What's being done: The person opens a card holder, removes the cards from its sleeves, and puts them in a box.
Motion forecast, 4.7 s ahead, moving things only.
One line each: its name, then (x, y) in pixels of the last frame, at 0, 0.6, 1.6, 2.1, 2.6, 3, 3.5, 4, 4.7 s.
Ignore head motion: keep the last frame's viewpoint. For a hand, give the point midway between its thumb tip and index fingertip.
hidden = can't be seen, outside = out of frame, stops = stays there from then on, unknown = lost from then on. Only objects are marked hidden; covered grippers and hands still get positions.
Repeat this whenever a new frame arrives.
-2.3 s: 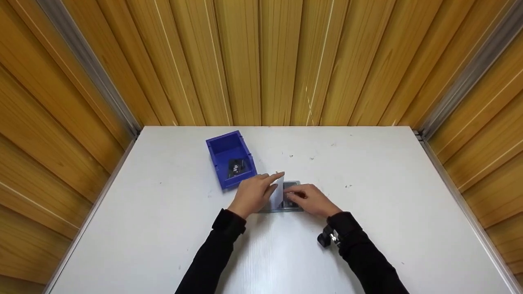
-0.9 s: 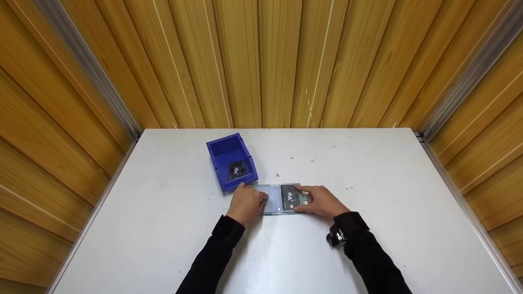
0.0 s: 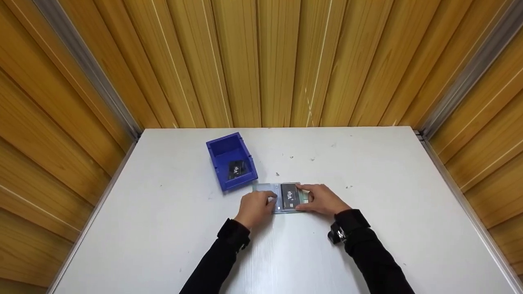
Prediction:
black VIP card: (290, 196) (290, 196) (289, 196) (291, 195) (290, 196) (289, 196) (277, 195) (273, 192) (264, 169)
left hand: (279, 202) (286, 200) (286, 196) (285, 198) (287, 200) (286, 199) (276, 197) (271, 194) (260, 173)

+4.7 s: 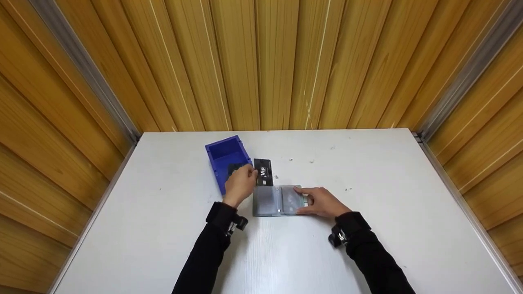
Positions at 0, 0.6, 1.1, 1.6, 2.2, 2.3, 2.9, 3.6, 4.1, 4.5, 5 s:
black VIP card: (263, 172) (232, 165) (239, 168) (240, 170) (241, 170) (241, 170) (237, 172) (232, 173) stops
left hand: (260, 176) (231, 169) (235, 169) (236, 170) (239, 170) (239, 169) (246, 175) (278, 180) (276, 204) (273, 204) (272, 203)
right hand: (299, 203) (299, 204) (299, 204) (299, 203) (299, 203) (299, 204) (299, 211) (285, 204) (291, 201) (298, 203) (301, 203)

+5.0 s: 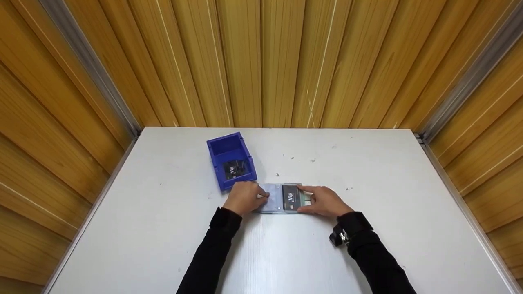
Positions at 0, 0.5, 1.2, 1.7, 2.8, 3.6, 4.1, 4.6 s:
black VIP card: (291, 198) (291, 198) (291, 198) (291, 198) (291, 197) (291, 198) (287, 197) (280, 196)
left hand: (273, 200) (285, 198) (284, 196) (286, 194) (285, 194) (287, 201) (283, 200) (276, 198)

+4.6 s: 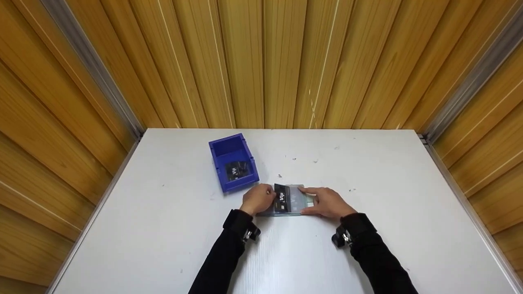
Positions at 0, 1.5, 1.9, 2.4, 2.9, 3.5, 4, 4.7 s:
black VIP card: (282, 198) (238, 158) (236, 166) stops
left hand: (279, 199) (237, 160) (231, 165) (231, 166) (231, 169) (235, 159) (273, 190) (280, 208)

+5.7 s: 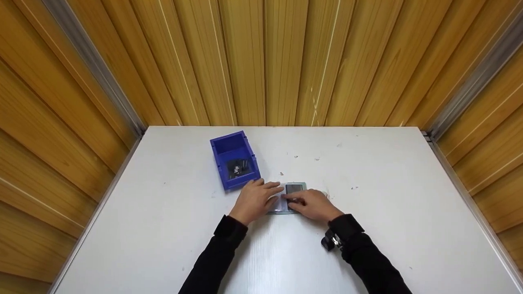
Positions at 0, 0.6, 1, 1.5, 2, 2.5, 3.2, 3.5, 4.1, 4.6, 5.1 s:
left hand: (285, 195) (278, 203) (276, 204) (284, 202) (289, 196) (290, 195) (288, 195) (289, 194) (288, 202) (289, 201) (281, 199)
right hand: (290, 204) (302, 201) stops

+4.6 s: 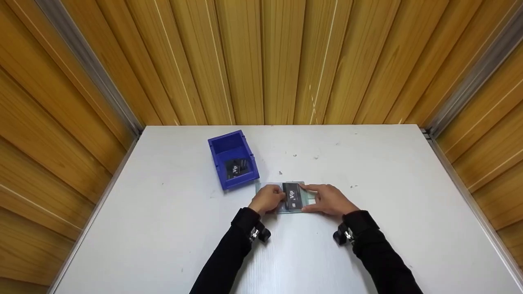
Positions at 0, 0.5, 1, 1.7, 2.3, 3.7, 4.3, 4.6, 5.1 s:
black VIP card: (292, 196) (283, 195) (277, 191) (240, 153) (239, 163) stops
left hand: (288, 200) (280, 198) (274, 191) (239, 156) (237, 166) (260, 181) (275, 207) (276, 201) (287, 188)
right hand: (305, 200) (305, 201) (305, 201) (305, 201) (305, 201) (304, 201) (305, 205) (304, 204) (288, 202)

